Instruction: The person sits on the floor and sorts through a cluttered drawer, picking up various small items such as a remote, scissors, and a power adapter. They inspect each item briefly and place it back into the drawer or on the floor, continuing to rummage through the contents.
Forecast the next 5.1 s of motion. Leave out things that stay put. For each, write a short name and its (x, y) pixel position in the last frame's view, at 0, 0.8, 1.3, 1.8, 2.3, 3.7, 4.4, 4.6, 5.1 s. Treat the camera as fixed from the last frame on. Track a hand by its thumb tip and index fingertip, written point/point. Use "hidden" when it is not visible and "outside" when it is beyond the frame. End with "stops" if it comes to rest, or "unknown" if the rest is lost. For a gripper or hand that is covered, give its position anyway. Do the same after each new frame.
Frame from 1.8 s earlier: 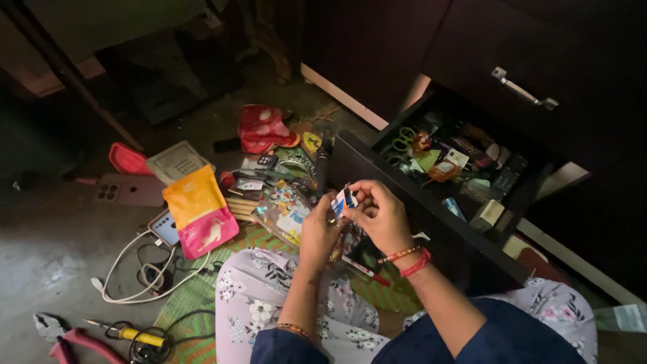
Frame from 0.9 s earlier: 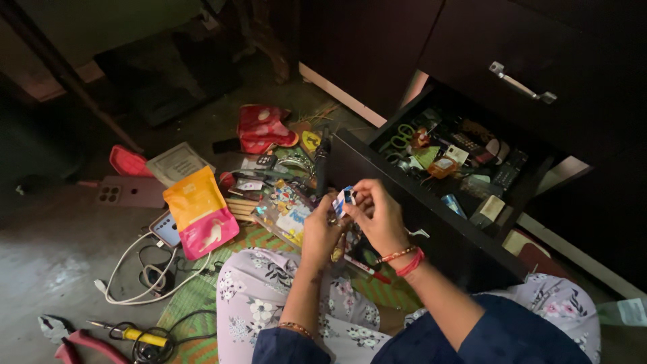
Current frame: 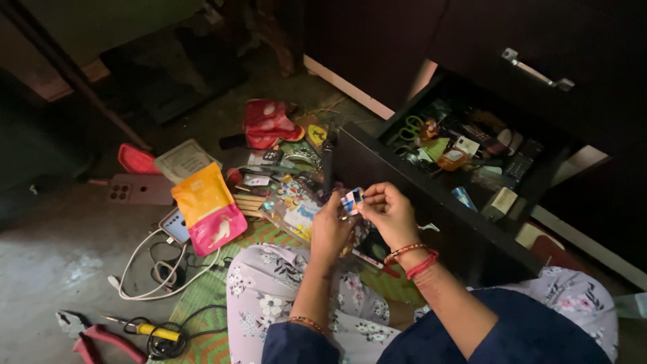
blue and white small box: (351, 202) (364, 240) (272, 247) (235, 294) (224, 300) (195, 284) stops
gold foil packet: (348, 245) (339, 244) (228, 269) (197, 339) hidden hidden hidden hidden hidden
dark bottle with red and white label: hidden hidden hidden hidden hidden hidden (400, 174) (420, 154) (468, 144)
left hand: (360, 214)/(347, 190) (310, 199)/(345, 188) (162, 255)/(195, 239) (166, 315)/(173, 307) (195, 320)/(185, 307) (401, 138)/(400, 132) (404, 134)/(402, 131) (404, 134)/(402, 131) (410, 162)/(409, 157)
right hand: (359, 204)/(365, 194) (376, 223)/(369, 213) (279, 241)/(274, 226) (200, 299)/(201, 292) (208, 305)/(191, 290) (441, 195)/(417, 167) (425, 163)/(415, 158) (445, 154)/(434, 138) (481, 148)/(492, 134)

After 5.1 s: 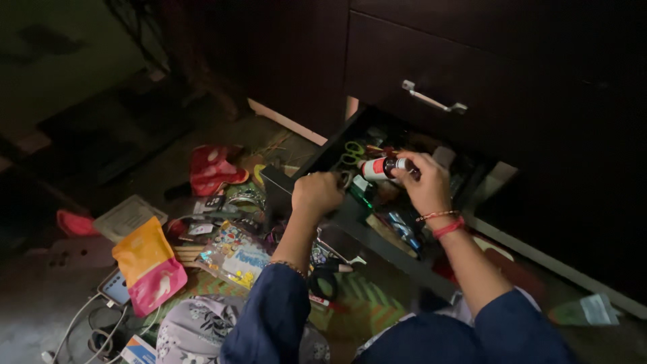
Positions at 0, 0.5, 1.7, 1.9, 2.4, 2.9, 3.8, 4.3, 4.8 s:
dark bottle with red and white label: (382, 168) (524, 213) hidden hidden hidden (560, 286) stops
small amber bottle with white cap: hidden hidden (392, 191) (392, 191) (388, 184) (389, 190) (583, 235) (598, 336) (589, 330)
left hand: (337, 190)/(337, 185) (417, 222)/(421, 204) (443, 230)/(450, 209) (363, 193)/(367, 189) (331, 189)/(325, 192) (337, 190)/(331, 189) (452, 254)/(474, 223) (449, 255)/(456, 237) (437, 250)/(459, 240)
right hand: (394, 170)/(402, 156) (545, 212)/(555, 198) (525, 251)/(533, 240) (488, 201)/(490, 190) (402, 182)/(386, 171) (403, 198)/(398, 185) (580, 226)/(595, 221) (602, 319)/(616, 331) (638, 303)/(646, 310)

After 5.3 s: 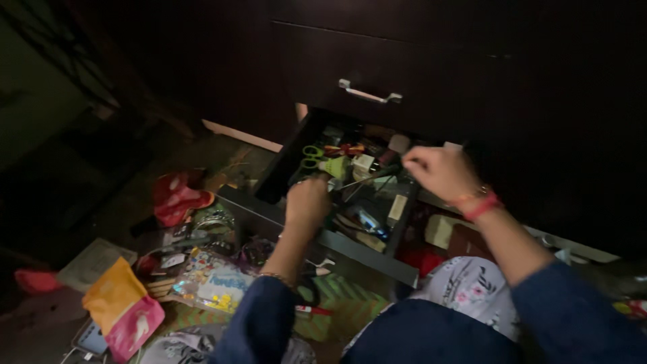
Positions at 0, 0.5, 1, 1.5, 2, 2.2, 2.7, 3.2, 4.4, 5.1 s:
clear plastic box of pins: (404, 187) (372, 175) (346, 165) (344, 164) (410, 161) (474, 193) (538, 324) (535, 331) hidden hidden
left hand: (322, 192)/(323, 185) (326, 199)/(326, 200) (329, 192)/(327, 192) (327, 192)/(322, 180) (353, 201)/(358, 188) (423, 211)/(427, 187) (483, 285)/(478, 282) (475, 296)/(486, 293) (332, 199)/(329, 185) (336, 209)/(330, 195)
right hand: (407, 163)/(406, 160) (380, 195)/(379, 185) (357, 149)/(355, 147) (359, 154)/(358, 147) (434, 162)/(432, 155) (499, 198)/(503, 182) (552, 322)/(553, 312) (539, 289)/(539, 280) (377, 154)/(381, 136) (370, 173)/(375, 146)

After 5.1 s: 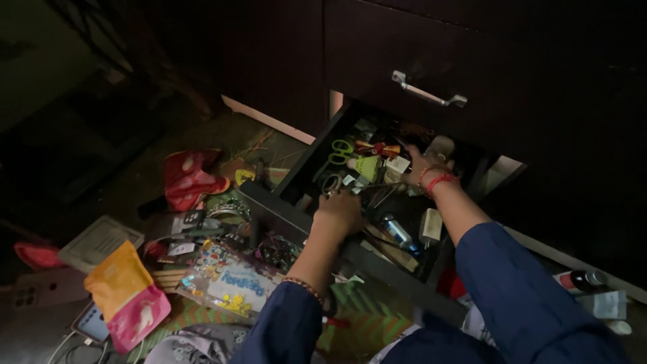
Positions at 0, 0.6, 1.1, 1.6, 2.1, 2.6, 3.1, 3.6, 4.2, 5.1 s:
black remote with red top: hidden hidden (413, 172) (381, 174) (364, 161) (359, 144) (397, 181) (527, 246) (509, 276) hidden
left hand: (363, 222)/(356, 205) (363, 217)/(354, 208) (364, 205)/(358, 190) (350, 199)/(351, 163) (347, 163)/(353, 155) (337, 154)/(351, 154) (360, 190)/(386, 162) (378, 213)/(373, 198) (340, 188)/(344, 169) (343, 194)/(342, 195)
right hand: (400, 181)/(408, 151) (415, 167)/(421, 153) (414, 158)/(423, 155) (401, 149)/(394, 160) (399, 138)/(393, 160) (387, 155)/(397, 161) (423, 159)/(408, 157) (548, 229)/(546, 227) (503, 176)/(500, 174) (363, 176)/(355, 159)

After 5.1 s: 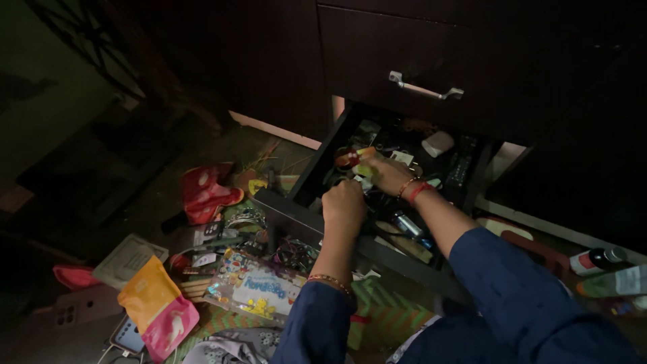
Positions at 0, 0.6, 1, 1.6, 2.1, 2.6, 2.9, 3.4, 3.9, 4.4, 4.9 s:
yellow-green shuttlecock: (365, 165) (398, 155) (511, 172) (506, 226) hidden hidden hidden hidden hidden (476, 236) (476, 236)
white power adapter with black cable: (401, 158) (401, 158) (401, 158) (401, 158) (401, 158) (397, 163) (399, 158) (402, 162) (396, 166) (309, 192) (234, 263)
left hand: (354, 195)/(354, 196) (355, 193)/(356, 195) (360, 197)/(357, 198) (357, 194)/(357, 196) (361, 195)/(361, 195) (362, 203)/(361, 202) (358, 205)/(360, 204) (359, 206)/(359, 206) (365, 196)/(359, 196) (296, 202)/(306, 190) (231, 259)/(238, 251)
right hand: (372, 177)/(363, 161) (408, 149)/(402, 139) (537, 177)/(535, 158) (511, 224)/(518, 220) (503, 136)/(534, 119) (399, 183)/(395, 170) (401, 179)/(394, 166) (398, 175)/(409, 158) (391, 172)/(399, 165) (303, 202)/(315, 175) (248, 233)/(231, 222)

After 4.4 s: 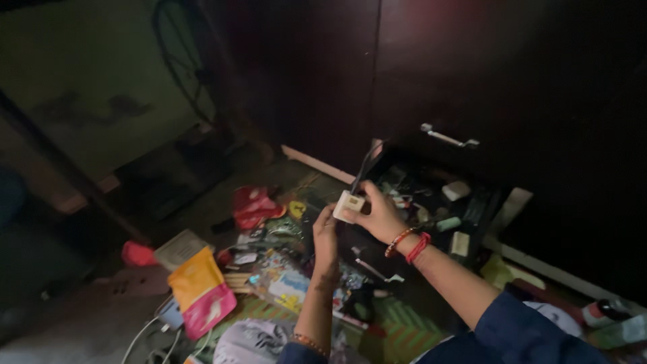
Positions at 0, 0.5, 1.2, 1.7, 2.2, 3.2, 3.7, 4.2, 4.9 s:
white power adapter with black cable: (348, 206) (272, 259) (243, 261) (266, 271) (253, 266) (252, 268) (228, 274) (248, 270) (258, 275)
left hand: (335, 214)/(345, 206) (273, 255)/(278, 251) (252, 260)/(247, 255) (274, 261)/(272, 258) (255, 263)/(248, 253) (253, 266)/(251, 253) (240, 264)/(231, 263) (249, 271)/(243, 253) (271, 278)/(270, 256)
right hand: (343, 212)/(354, 192) (295, 230)/(284, 218) (282, 274)/(278, 273) (262, 263)/(264, 255) (282, 255)/(278, 255) (269, 246)/(270, 246) (252, 296)/(255, 297) (261, 242)/(266, 246) (260, 264)/(265, 263)

